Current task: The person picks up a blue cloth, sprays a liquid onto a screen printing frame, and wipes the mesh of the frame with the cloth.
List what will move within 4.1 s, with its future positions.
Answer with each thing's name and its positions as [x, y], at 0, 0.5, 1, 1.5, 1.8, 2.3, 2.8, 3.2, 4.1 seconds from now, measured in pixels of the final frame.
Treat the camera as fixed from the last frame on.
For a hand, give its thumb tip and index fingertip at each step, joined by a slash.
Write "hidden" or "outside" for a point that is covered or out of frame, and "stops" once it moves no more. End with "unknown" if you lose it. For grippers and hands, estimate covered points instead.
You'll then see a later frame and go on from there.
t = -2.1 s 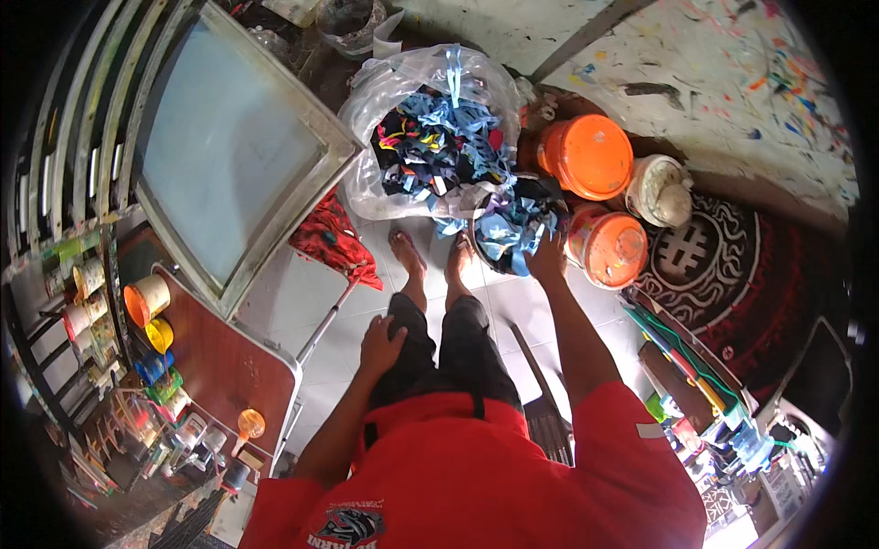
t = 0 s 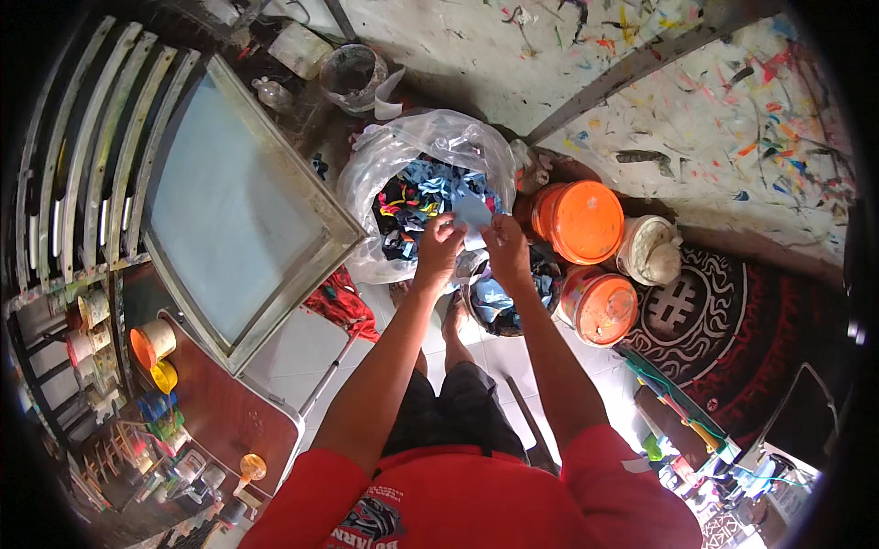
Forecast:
light blue cloth: [471, 214] [513, 178] [522, 266] [414, 418] [318, 474] hidden [219, 483] [268, 446] [297, 407]
left hand: [463, 227]/[455, 217] [452, 203]/[458, 195] [520, 288]/[525, 273] [441, 450]/[435, 415] [319, 443]/[278, 397] [289, 407]/[296, 394] [157, 481]/[152, 456] [239, 436]/[268, 429] [285, 417]/[295, 400]
right hand: [482, 232]/[490, 224] [532, 171]/[527, 182] [530, 285]/[549, 269] [440, 418]/[403, 404] [331, 485]/[307, 462] unknown

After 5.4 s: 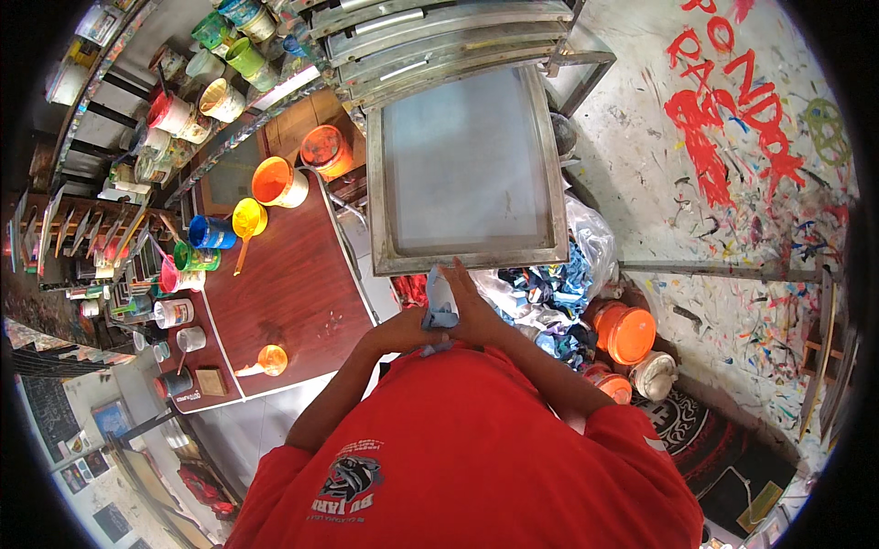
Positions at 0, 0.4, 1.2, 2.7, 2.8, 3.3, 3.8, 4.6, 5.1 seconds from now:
light blue cloth: [439, 302] [444, 318] [519, 239] [411, 220] [452, 223] [400, 195] [426, 160] [488, 127] [438, 113]
left hand: [446, 336]/[443, 327] [445, 334]/[444, 317] [410, 261]/[389, 246] [383, 244]/[382, 253] [383, 245]/[382, 253] [380, 247]/[378, 257] stops
right hand: [438, 318]/[442, 288] [442, 320]/[446, 316] [523, 247]/[530, 236] [410, 242]/[410, 216] [453, 234]/[453, 210] [403, 207]/[405, 184] [416, 176]/[424, 155] [472, 138]/[476, 121] [437, 128]/[438, 111]

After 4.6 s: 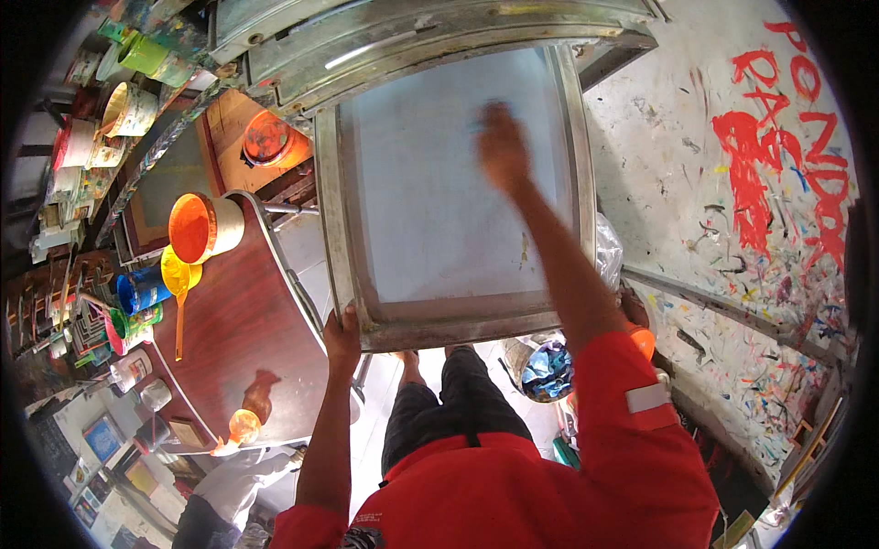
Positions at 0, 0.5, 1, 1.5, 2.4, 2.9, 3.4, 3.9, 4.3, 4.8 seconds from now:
light blue cloth: [493, 124] [421, 100] [380, 94] [380, 92] [448, 87] [507, 125] [508, 197] [533, 145] [363, 132] hidden
right hand: [469, 139]/[475, 113] [419, 123]/[420, 97] [394, 83]/[396, 70] [405, 72]/[413, 50] [426, 123]/[428, 94] [476, 151]/[488, 126] [476, 226]/[493, 199] [517, 151]/[545, 130] [370, 165]/[373, 130] [389, 101]/[392, 78]

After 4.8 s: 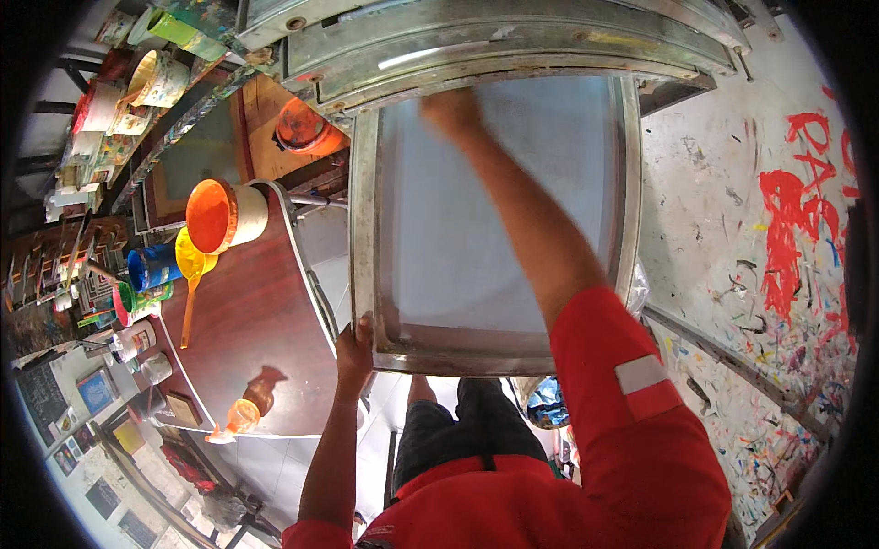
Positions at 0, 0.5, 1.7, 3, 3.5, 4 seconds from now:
light blue cloth: hidden hidden [413, 292] [542, 408] [491, 424] [510, 431]
left hand: [362, 320]/[367, 330] [366, 321]/[371, 328] [352, 307]/[363, 321] [364, 304]/[370, 307] [431, 408]/[401, 377] [460, 437]/[456, 405]
right hand: [422, 110]/[426, 85] [487, 106]/[497, 88] [403, 322]/[413, 285] [554, 410]/[550, 398] [504, 425]/[503, 408] [520, 431]/[517, 421]

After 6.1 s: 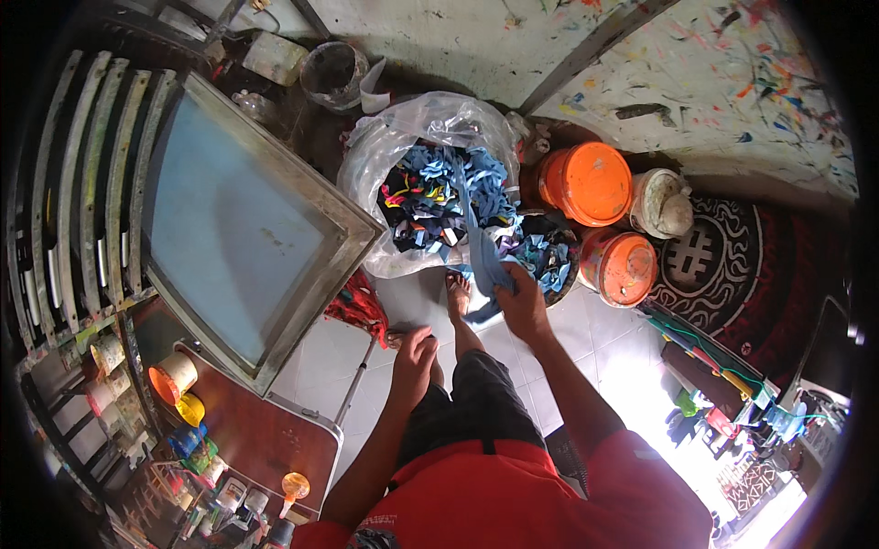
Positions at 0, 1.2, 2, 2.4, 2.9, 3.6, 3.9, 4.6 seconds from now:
light blue cloth: [485, 258] [476, 288] [491, 260] [520, 233] [689, 52] [457, 342] [403, 398] [312, 492]
left hand: [432, 340]/[432, 327] [470, 280]/[463, 259] [451, 227]/[426, 205] [493, 271]/[473, 202] [451, 237]/[481, 234] [389, 317]/[442, 305] [396, 421]/[323, 377] [335, 492]/[301, 472]
right hand: [497, 291]/[497, 272] [485, 327]/[491, 303] [530, 302]/[531, 275] [591, 336]/[542, 251] unknown

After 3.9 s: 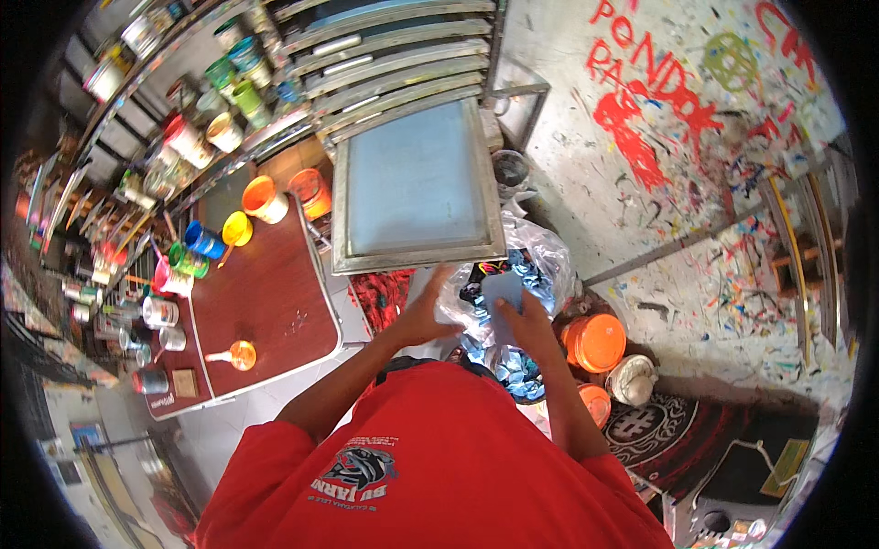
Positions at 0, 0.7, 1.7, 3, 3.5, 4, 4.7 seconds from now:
light blue cloth: [501, 298] [388, 312] [376, 318] [540, 270] [597, 336] [638, 308] outside
screen printing frame with blue mesh: [412, 183] [412, 183] [412, 183] [424, 209] [424, 310] [414, 334] [291, 195]
left hand: [459, 327]/[448, 274] [389, 331]/[388, 300] [373, 322]/[364, 306] [353, 290]/[346, 311] [349, 392]/[340, 383] [286, 473]/[262, 416] [36, 234]/[51, 210]
right hand: [495, 302]/[496, 296] [381, 313]/[391, 288] [380, 332]/[388, 327] [548, 266]/[539, 265] [596, 336]/[598, 329] [646, 310]/[644, 303] outside

